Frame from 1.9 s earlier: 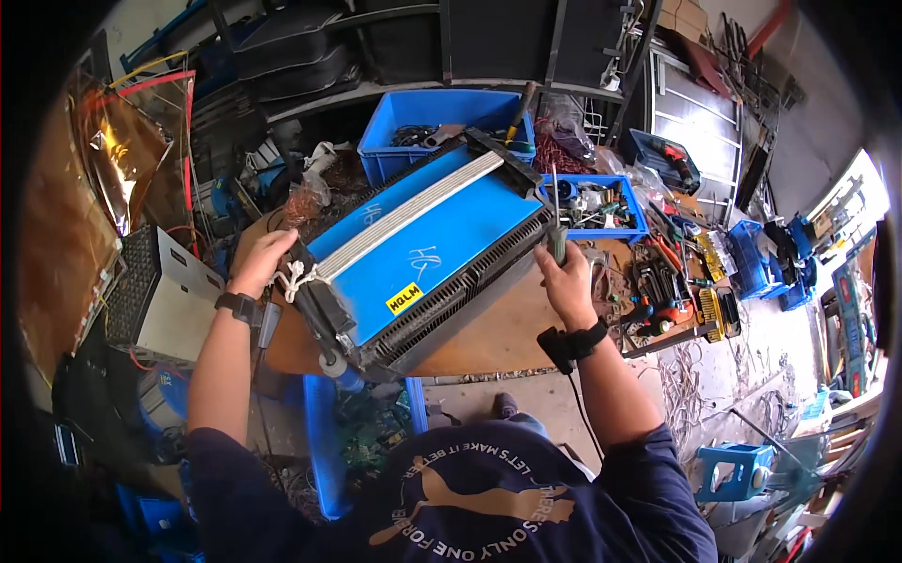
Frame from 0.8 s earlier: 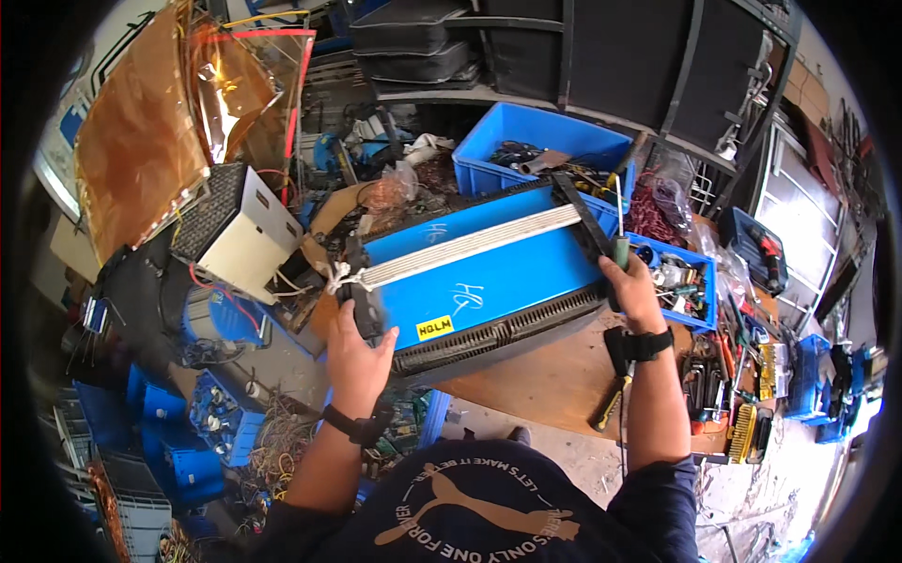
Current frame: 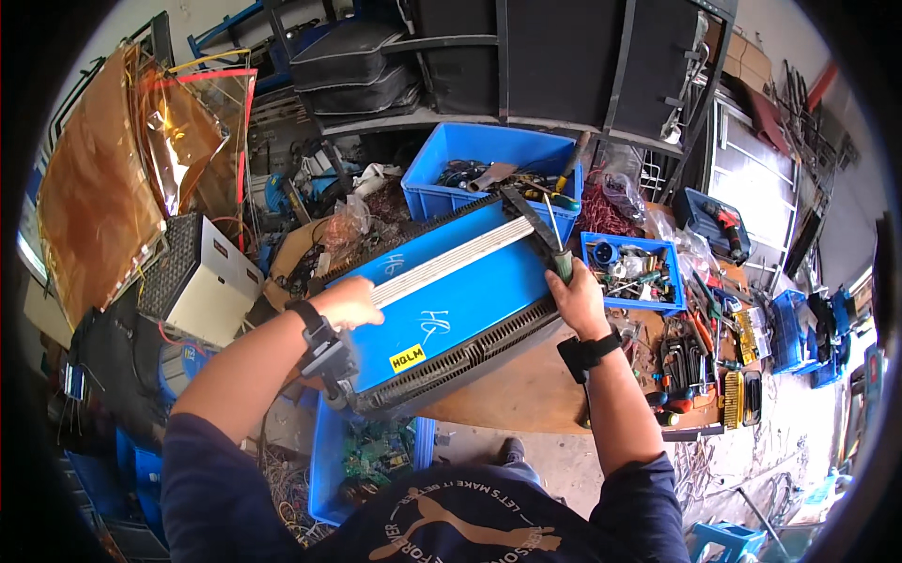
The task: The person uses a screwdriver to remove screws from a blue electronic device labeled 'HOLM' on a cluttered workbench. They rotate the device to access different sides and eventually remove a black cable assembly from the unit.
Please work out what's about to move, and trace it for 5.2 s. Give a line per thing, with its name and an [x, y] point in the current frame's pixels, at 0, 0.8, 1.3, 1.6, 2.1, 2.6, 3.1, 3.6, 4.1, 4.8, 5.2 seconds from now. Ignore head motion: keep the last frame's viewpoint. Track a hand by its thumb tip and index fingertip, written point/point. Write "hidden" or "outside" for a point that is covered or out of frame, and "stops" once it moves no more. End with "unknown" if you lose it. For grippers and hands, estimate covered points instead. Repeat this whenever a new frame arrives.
blue welding machine with white strap: [440, 300] [438, 325] [409, 333] [392, 329] [376, 325] [377, 326] [382, 315] [396, 303] [403, 308] [417, 302] [420, 304]
green-handled screwdriver: [561, 256] [559, 334] [528, 318] [497, 287] [453, 222] [421, 196] [478, 248] [407, 387] [434, 374] [485, 351] [498, 334]
coiled black power cable with blue plug: hidden hidden hidden hidden hidden hidden hidden [394, 413] [395, 414] [412, 408] [438, 408]
left hand: [382, 321]/[368, 309] [352, 335]/[350, 324] [332, 349]/[332, 340] [317, 357]/[313, 344] [321, 366]/[318, 365] [355, 362]/[347, 368] [373, 346]/[365, 358] [379, 326]/[376, 338] [304, 377]/[327, 376] [358, 390]/[383, 380] [363, 394]/[396, 385]
right hand: [549, 275]/[563, 266] [545, 350]/[566, 337] [516, 332]/[542, 317] [494, 300]/[516, 290] [456, 239]/[471, 230] [428, 211]/[436, 205] [456, 268]/[466, 256] [401, 408]/[417, 385] [407, 403]/[419, 386] [455, 383]/[466, 368] [484, 368]/[494, 351]

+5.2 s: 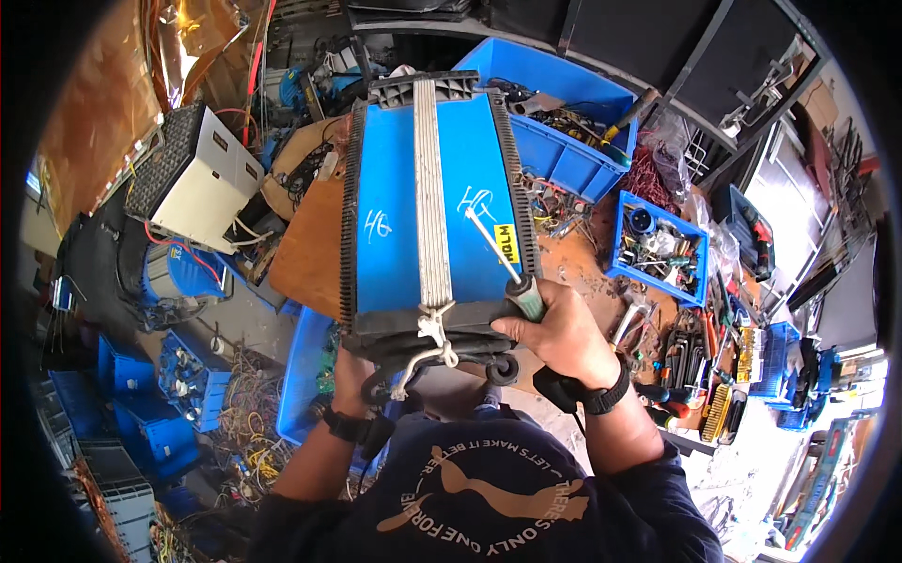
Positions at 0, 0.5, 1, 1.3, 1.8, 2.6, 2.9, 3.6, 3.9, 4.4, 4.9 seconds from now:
blue welding machine with white strap: [430, 228] [455, 234] [443, 235] [428, 267] [439, 271] stops
green-handled screwdriver: [523, 289] [564, 311] [577, 274] [600, 292] [504, 442] [492, 432] [508, 425] [514, 422] [520, 421] [531, 416] [545, 419]
coiled black power cable with blue plug: [430, 352] [455, 384] [467, 313] [469, 300] [432, 353] [432, 353] [432, 353] [432, 353] [432, 353] [432, 353] [428, 322]
left hand: [348, 324]/[387, 318] [350, 341]/[358, 321] [366, 376]/[377, 346] [392, 406]/[387, 394] [449, 441]/[449, 428] [490, 443]/[503, 424] [504, 437]/[519, 415] [502, 446]/[511, 428] [502, 442]/[507, 427] [373, 369]/[347, 357] [396, 354]/[401, 333]
right hand: [499, 327]/[513, 306] [519, 339]/[537, 312] [539, 300]/[563, 264] [563, 304]/[582, 267] [493, 461]/[494, 429] [498, 462]/[500, 429] [517, 454]/[524, 426] [528, 450]/[532, 425] [535, 446]/[541, 419] [545, 450]/[549, 419] [556, 455]/[563, 420]

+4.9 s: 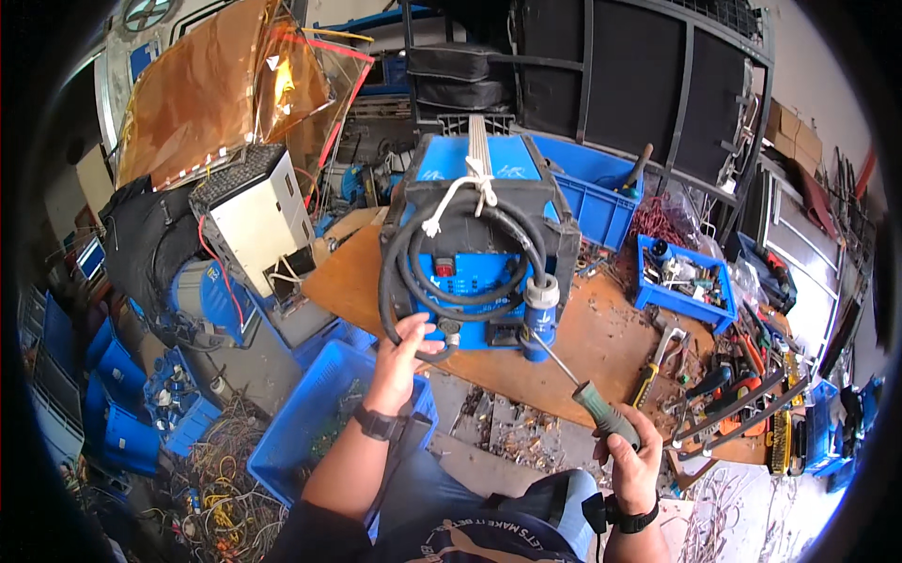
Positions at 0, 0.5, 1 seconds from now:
green-handled screwdriver: [591, 398] [592, 409] [571, 421]
left hand: [417, 325]/[426, 318] [419, 339]/[443, 354] [411, 336]/[432, 362]
right hand: [611, 439]/[612, 410] [614, 446]/[613, 419] [593, 455]/[593, 430]

